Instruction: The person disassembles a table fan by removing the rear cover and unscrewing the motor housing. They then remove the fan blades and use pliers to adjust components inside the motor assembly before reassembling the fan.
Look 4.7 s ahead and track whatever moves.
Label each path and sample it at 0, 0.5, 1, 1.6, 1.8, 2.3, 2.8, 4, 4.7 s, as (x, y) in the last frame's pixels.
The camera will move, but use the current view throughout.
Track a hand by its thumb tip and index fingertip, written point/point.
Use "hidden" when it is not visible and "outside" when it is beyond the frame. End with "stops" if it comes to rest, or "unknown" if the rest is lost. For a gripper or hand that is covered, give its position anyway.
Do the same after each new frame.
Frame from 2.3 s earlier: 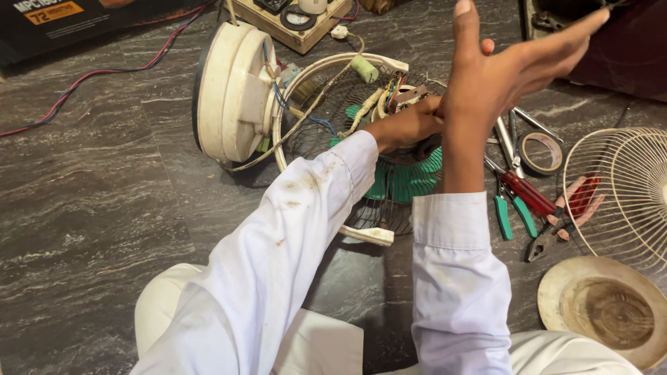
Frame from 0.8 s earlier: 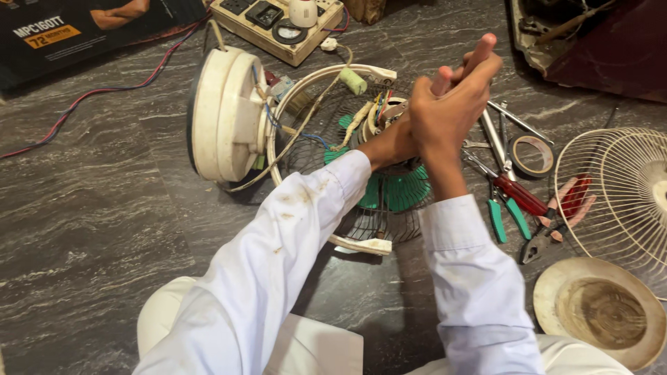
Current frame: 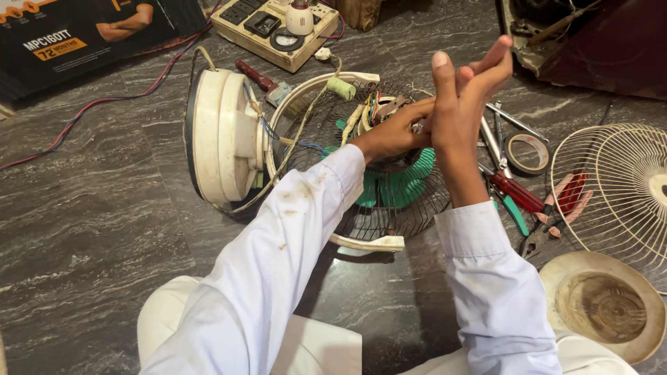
large pink-handled pliers: (465, 81) (437, 121) (424, 120) (440, 114) (440, 112) (451, 116) (455, 117) (464, 110) (449, 109)
left hand: (438, 143)/(453, 103) (445, 124)/(457, 106) (422, 89)/(428, 73) (437, 95)/(451, 86) (442, 97)/(442, 82) (442, 101)/(448, 119) (450, 129)/(455, 129) (456, 144)/(463, 98) (451, 135)/(449, 100)
right hand: (440, 62)/(505, 43) (514, 58)/(504, 60) (518, 85)/(526, 74) (482, 75)/(478, 82) (467, 74)/(466, 66) (471, 76)/(460, 49) (500, 103)/(456, 81) (478, 107)/(510, 48) (483, 73)/(476, 24)

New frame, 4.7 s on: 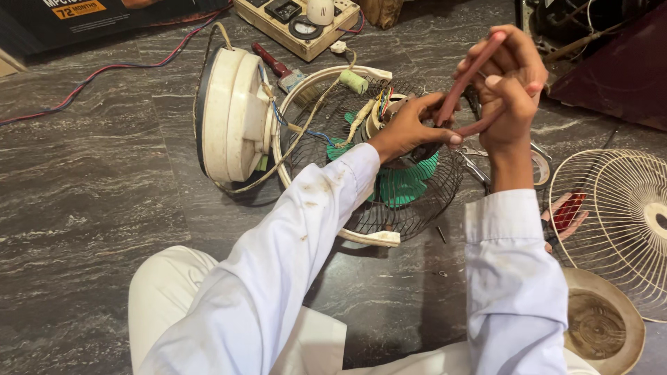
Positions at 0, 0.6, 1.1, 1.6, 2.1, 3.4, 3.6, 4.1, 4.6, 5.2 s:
large pink-handled pliers: (459, 115) (452, 117) (461, 118) (459, 121) (453, 113) (491, 142) (509, 198) (476, 198) (462, 222) (463, 226)
left hand: (457, 141)/(458, 106) (454, 134)/(458, 129) (455, 151)/(459, 108) (467, 139)/(438, 131) (461, 137)/(453, 106) (424, 152)/(449, 127) (408, 149)/(416, 150) (412, 152)/(416, 145) (417, 152)/(424, 139) (408, 152)/(419, 143)
right hand: (496, 82)/(495, 33) (493, 55)/(567, 39) (453, 101)/(484, 60) (516, 56)/(499, 51) (460, 73)/(557, 44) (575, 88)/(611, 70) (548, 116)/(558, 92) (463, 165)/(472, 164) (440, 214)/(472, 191) (437, 216)/(468, 191)

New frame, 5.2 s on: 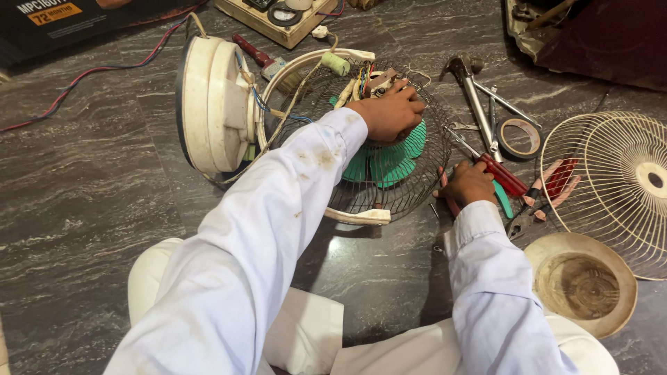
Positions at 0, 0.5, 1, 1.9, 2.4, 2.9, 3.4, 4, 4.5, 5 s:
large pink-handled pliers: (454, 200) (455, 201) (470, 218) stops
left hand: (399, 134)/(409, 124) (400, 138)/(407, 123) (403, 131)/(403, 121) (398, 126)/(409, 120) (397, 129)/(403, 121) (393, 118)/(397, 110) (398, 112)/(389, 110) (390, 126)/(394, 120) (401, 124)/(406, 113) (399, 123)/(406, 111)
right hand: (433, 196)/(463, 169) (430, 196)/(461, 171) (439, 168)/(449, 172) (435, 176)/(418, 180) (436, 178)/(422, 179) (433, 160)/(415, 147) (432, 152)/(399, 126) (404, 144)/(388, 124) (399, 137)/(392, 121) (396, 127)/(392, 116)

